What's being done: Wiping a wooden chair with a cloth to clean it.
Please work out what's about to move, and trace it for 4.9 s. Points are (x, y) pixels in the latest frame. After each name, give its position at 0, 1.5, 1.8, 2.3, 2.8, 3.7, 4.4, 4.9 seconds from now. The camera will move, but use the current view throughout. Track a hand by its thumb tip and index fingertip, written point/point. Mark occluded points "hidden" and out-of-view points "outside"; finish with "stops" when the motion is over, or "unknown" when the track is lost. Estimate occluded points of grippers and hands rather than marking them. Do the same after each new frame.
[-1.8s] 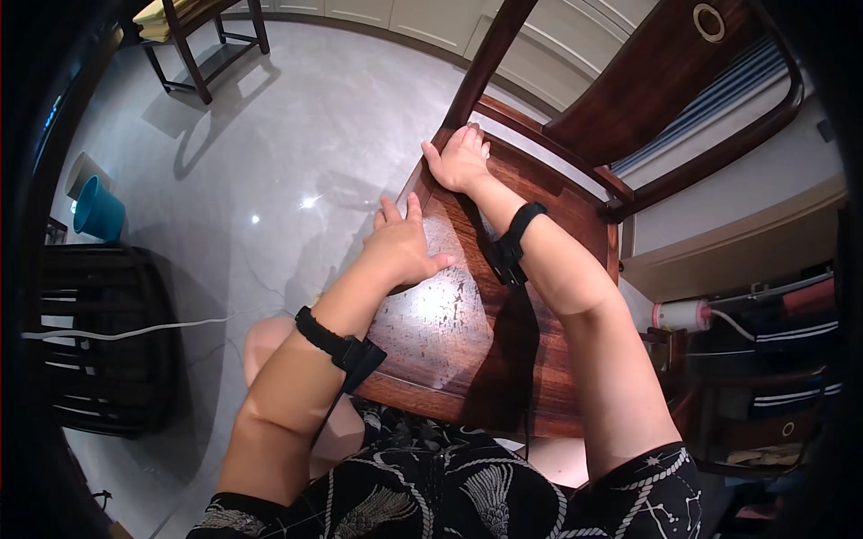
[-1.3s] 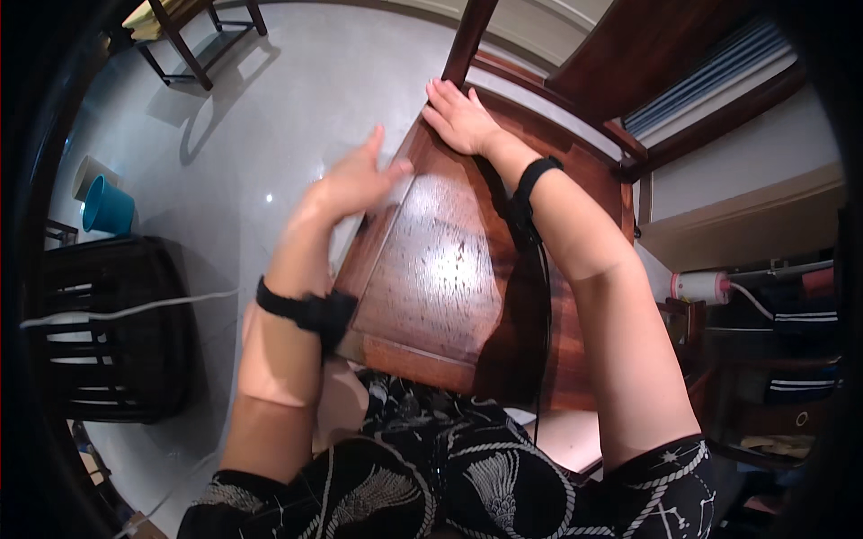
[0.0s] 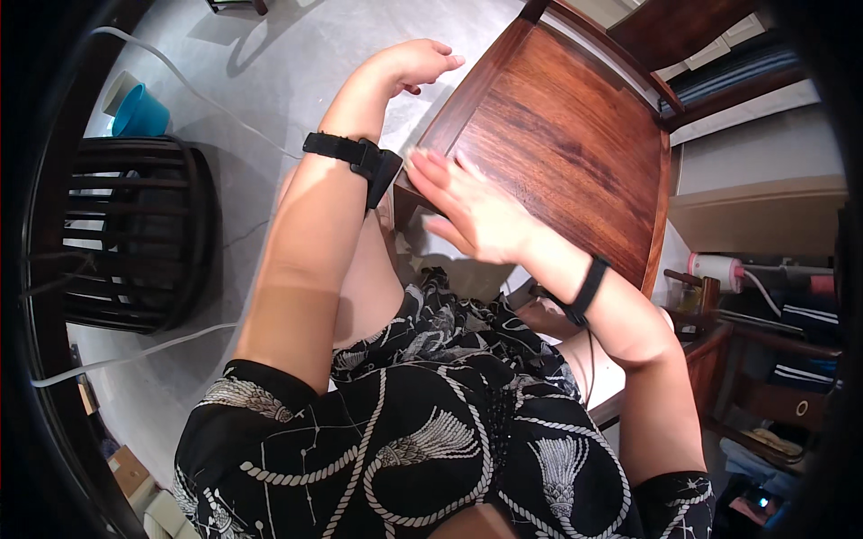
small white cloth: (414, 154) (589, 172) (630, 242) (471, 110) (609, 198) (505, 50) (570, 155) (654, 163)
left hand: (464, 62)/(447, 54) (488, 83)/(469, 68) unknown
right hand: (434, 227)/(420, 172) (566, 216)/(586, 180) (590, 267)/(625, 239) (471, 160)/(483, 113) (571, 231)/(600, 197) (493, 72)/(505, 52) (536, 199)/(568, 163) (626, 158)/(650, 156)

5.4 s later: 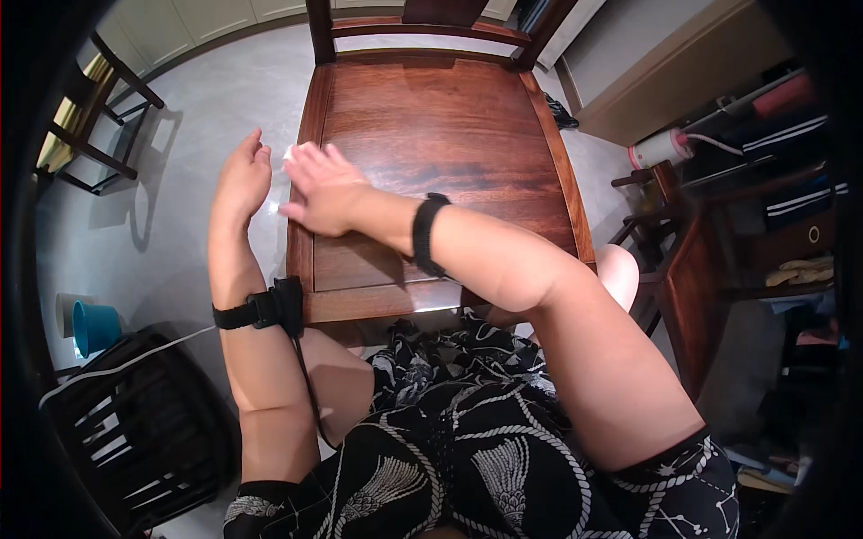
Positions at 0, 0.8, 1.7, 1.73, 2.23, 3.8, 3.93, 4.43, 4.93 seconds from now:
small white cloth: (291, 154) (369, 256) (513, 95) (516, 92) (302, 156) (465, 250) (332, 286) (295, 218) (314, 146)
left hand: (265, 145)/(261, 128) (287, 132)/(282, 116) (376, 173)/(371, 145) (376, 172)/(371, 143) (261, 147)/(244, 125) (246, 153)/(243, 138) (236, 162)/(231, 145) (296, 168)/(294, 150) (315, 159)/(308, 142)
right hand: (288, 205)/(300, 154) (361, 328)/(381, 262) (486, 111)/(525, 97) (474, 105)/(512, 91) (301, 207)/(304, 158) (451, 313)/(472, 257) (346, 357)/(336, 292) (320, 274)/(301, 218) unknown

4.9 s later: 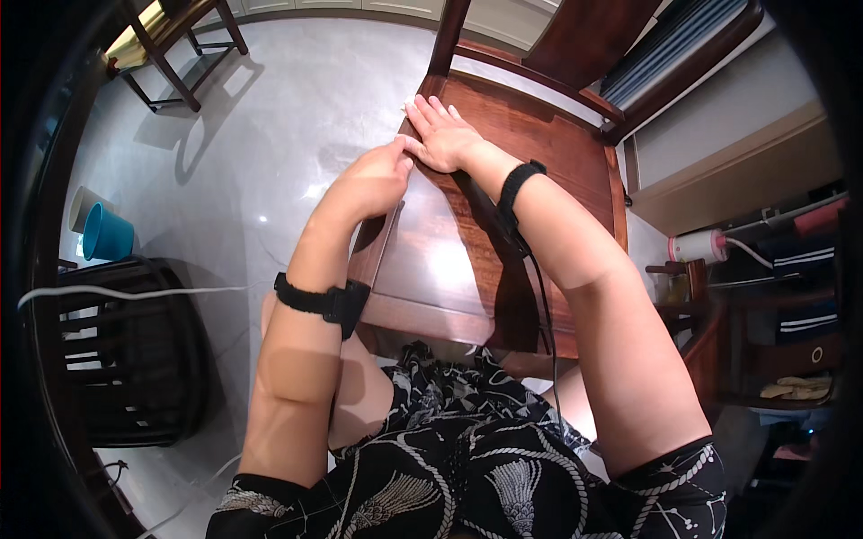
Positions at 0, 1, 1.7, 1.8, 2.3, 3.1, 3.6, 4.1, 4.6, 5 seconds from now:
small white cloth: (408, 150) (460, 73) (591, 126) (595, 128) (608, 173) (606, 289) (607, 208) (415, 128) (611, 153) (425, 84)

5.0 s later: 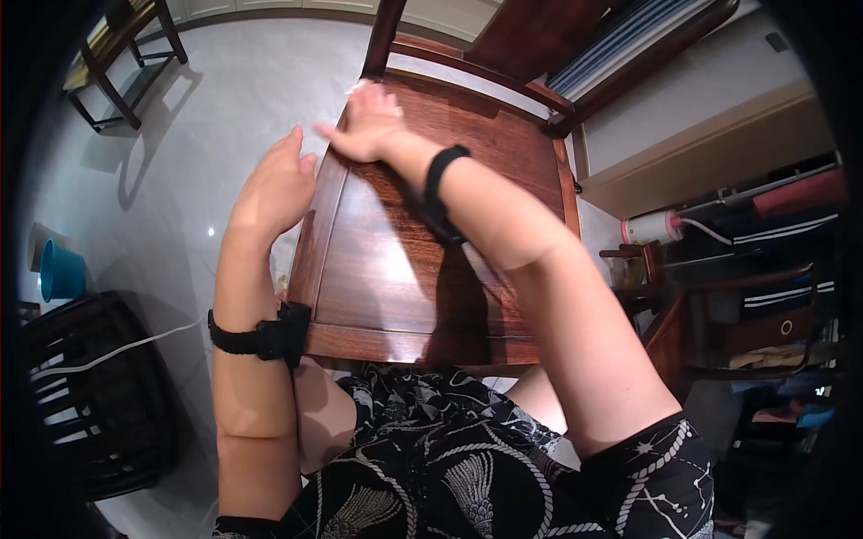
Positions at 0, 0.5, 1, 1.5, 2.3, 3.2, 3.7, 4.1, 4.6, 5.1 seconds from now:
small white cloth: (359, 89) (550, 132) (469, 105) (360, 85) (340, 164) (521, 155) (575, 160) (556, 213) (479, 304) (436, 266)
left hand: (305, 155)/(294, 128) (349, 176)/(346, 150) (349, 179)/(347, 148) (335, 171)/(330, 151) (306, 159)/(297, 142) (320, 154)/(313, 135) (321, 170)/(306, 150) (323, 167)/(307, 147) (333, 178)/(317, 158) (287, 240)/(267, 214)
right hand: (317, 129)/(358, 89) (528, 140)/(550, 129) (486, 106)/(534, 119) (323, 133)/(364, 85) (357, 221)/(346, 166) (574, 165)/(579, 180) (582, 155)/(576, 150) (536, 250)/(551, 212) (429, 362)/(469, 306) (406, 321)/(428, 266)

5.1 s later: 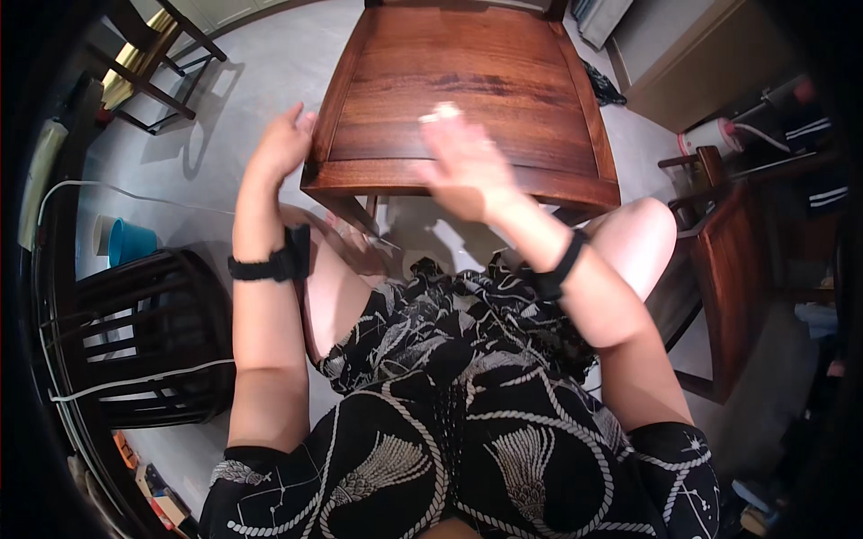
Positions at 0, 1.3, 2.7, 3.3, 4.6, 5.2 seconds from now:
small white cloth: (441, 115) (384, 48) (536, 9) (577, 58) (510, 111) (415, 70)
left hand: (311, 113)/(299, 106) (353, 115)/(334, 95) (355, 120)/(335, 102) (356, 120)/(336, 102) (313, 108)/(330, 115) (328, 81)/(357, 86)
right hand: (418, 167)/(436, 120) (359, 84)/(382, 56) (513, 13)/(534, 6) (555, 78)/(580, 62) (498, 166)/(508, 115) (410, 127)/(412, 75)

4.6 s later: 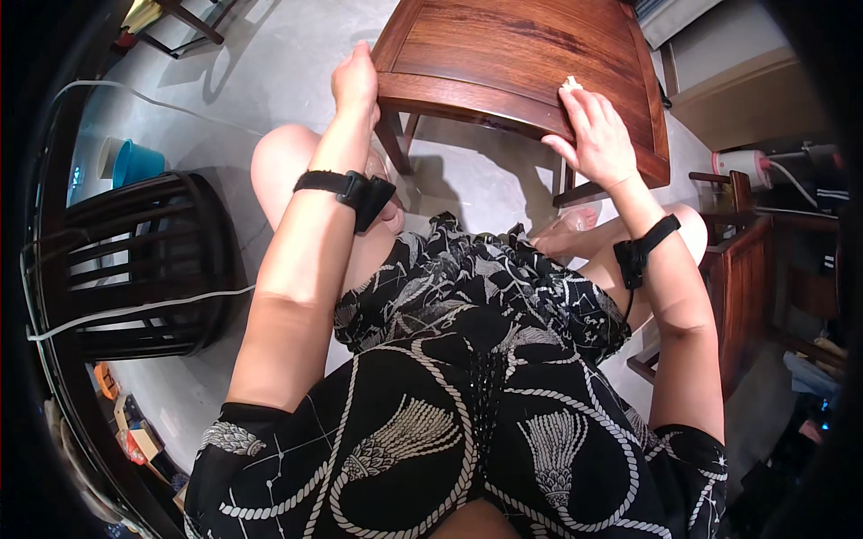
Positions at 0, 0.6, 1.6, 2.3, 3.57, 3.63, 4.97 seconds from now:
small white cloth: (570, 86) (482, 22) (565, 94) (690, 131) hidden hidden (565, 158)
left hand: (359, 42)/(375, 52) (379, 18)/(408, 29) (391, 15)/(390, 27) (534, 60)/(523, 32) (593, 63)/(590, 46) (595, 63)/(593, 47) (588, 62)/(588, 46)
right hand: (548, 137)/(568, 89) (464, 78)/(478, 26) (590, 120)/(564, 99) (701, 162)/(699, 131) (650, 152)/(637, 135) (640, 160)/(624, 141) (602, 169)/(579, 158)

